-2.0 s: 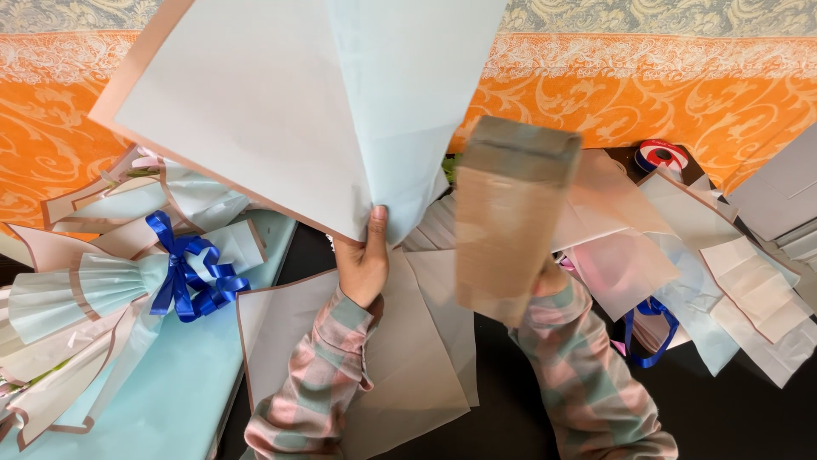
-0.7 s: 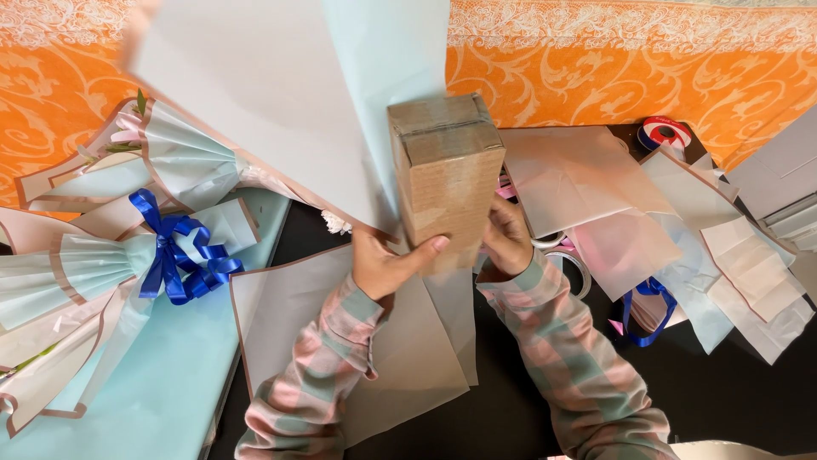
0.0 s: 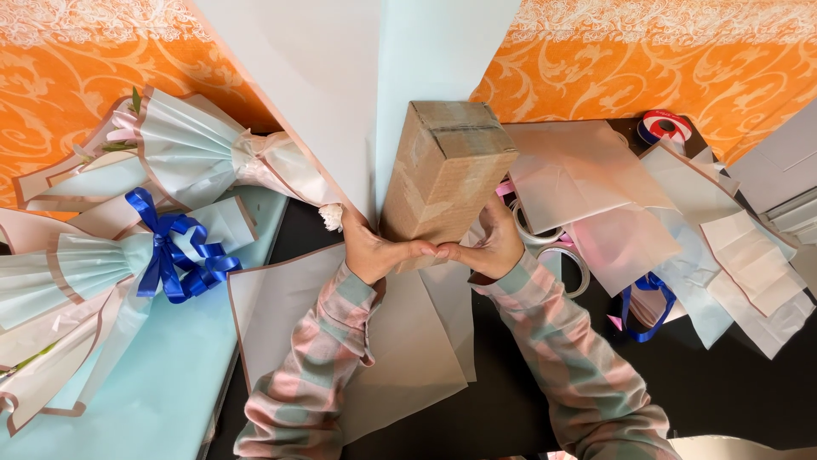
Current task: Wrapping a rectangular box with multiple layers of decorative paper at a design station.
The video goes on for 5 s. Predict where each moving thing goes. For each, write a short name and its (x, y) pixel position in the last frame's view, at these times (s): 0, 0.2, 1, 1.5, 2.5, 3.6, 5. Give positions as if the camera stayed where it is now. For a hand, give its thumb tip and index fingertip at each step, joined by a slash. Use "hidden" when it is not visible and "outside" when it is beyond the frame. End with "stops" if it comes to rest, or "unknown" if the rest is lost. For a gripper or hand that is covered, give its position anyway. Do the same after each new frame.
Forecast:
brown cardboard box: (447, 181) (446, 181) (465, 170) (469, 160) (485, 172) (496, 173) (501, 153)
light blue paper sheet with rose-gold border: (357, 89) (336, 89) (351, 83) (353, 73) (384, 73) (398, 76) (409, 64)
left hand: (432, 246)/(379, 164) (431, 254)/(370, 166) (398, 192)/(395, 212) (402, 197)/(400, 207) (414, 204)/(401, 228) (410, 214)/(400, 232) (436, 216)/(442, 199)
right hand: (438, 250)/(458, 187) (436, 254)/(462, 177) (466, 231)/(483, 167) (478, 208)/(480, 160) (473, 228)/(483, 184) (490, 231)/(502, 170) (480, 214)/(513, 151)

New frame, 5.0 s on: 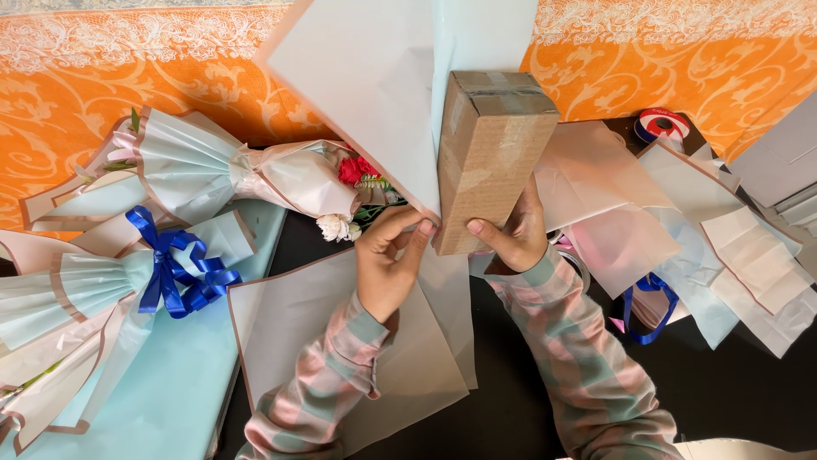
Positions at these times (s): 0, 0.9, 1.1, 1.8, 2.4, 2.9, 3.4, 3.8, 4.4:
brown cardboard box: (492, 160) (497, 154) (496, 155) (496, 157) (492, 158) (475, 173) (447, 201) (430, 194) (441, 183)
light blue paper sheet with rose-gold border: (396, 77) (406, 72) (404, 74) (409, 73) (400, 81) (353, 100) (309, 124) (281, 129) (295, 135)
left hand: (428, 224)/(433, 208) (428, 242)/(434, 208) (427, 241)/(434, 209) (448, 249)/(434, 209) (429, 241)/(432, 205) (435, 236)/(407, 200) (426, 276)/(433, 256) (424, 268)/(432, 257) (432, 265)/(438, 244)
right hand: (473, 221)/(503, 158) (467, 221)/(490, 176) (465, 219)/(489, 174) (461, 222)/(486, 175) (467, 221)/(489, 173) (468, 234)/(472, 194) (457, 262)/(449, 220) (449, 255)/(464, 181) (438, 278)/(477, 180)

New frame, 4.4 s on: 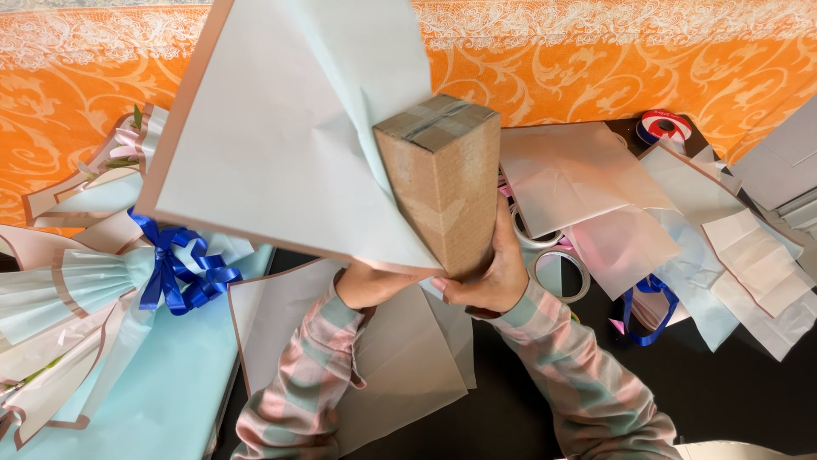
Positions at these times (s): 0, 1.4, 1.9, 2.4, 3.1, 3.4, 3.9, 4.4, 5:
brown cardboard box: (442, 183) (428, 194) (439, 184) (454, 175) (458, 174) (459, 179) (462, 192) (441, 196) (432, 197)
light blue paper sheet with rose-gold border: (296, 134) (313, 125) (320, 120) (340, 112) (334, 114) (340, 114) (324, 125) (295, 135) (304, 125)
left hand: (432, 264)/(439, 243) (318, 193)/(319, 189) (316, 208)/(324, 193) (422, 235)/(421, 235) (431, 243)/(411, 211) (424, 240)/(391, 192) (421, 256)/(424, 266) (419, 269)/(418, 280) (407, 268)/(412, 257)
right hand: (438, 278)/(477, 180) (424, 260)/(480, 187) (429, 249)/(488, 181) (431, 245)/(497, 174) (430, 251)/(499, 173) (419, 250)/(490, 181) (415, 264)/(493, 201) (424, 277)/(476, 198) (427, 271)/(464, 192)

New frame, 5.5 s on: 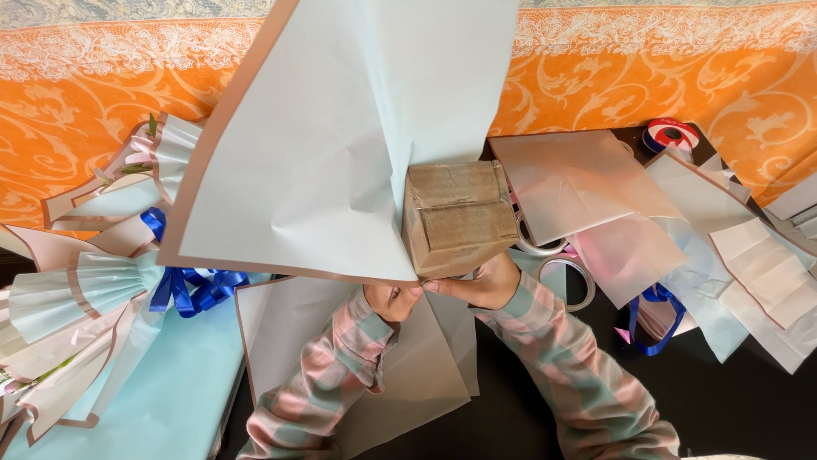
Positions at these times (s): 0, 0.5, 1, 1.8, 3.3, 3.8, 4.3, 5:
brown cardboard box: (458, 218) (467, 228) (457, 215) (423, 199) (453, 190) (457, 227) (443, 220) (507, 213)
light blue paper sheet with rose-gold border: (345, 141) (360, 140) (349, 132) (357, 112) (330, 117) (244, 116) (297, 117) (377, 120)
left hand: (423, 276)/(420, 282) (438, 280)/(422, 290) (431, 275)/(426, 249) (396, 218)/(407, 192) (390, 224)/(387, 191) (330, 205)/(302, 174) (368, 217)/(353, 185) (417, 231)/(420, 204)
right hand: (426, 285)/(427, 251) (428, 288)/(433, 256) (429, 294)/(436, 226) (485, 224)/(477, 185) (472, 245)/(490, 171) (501, 211)/(473, 168) (435, 283)/(444, 266) (517, 262)/(492, 219)

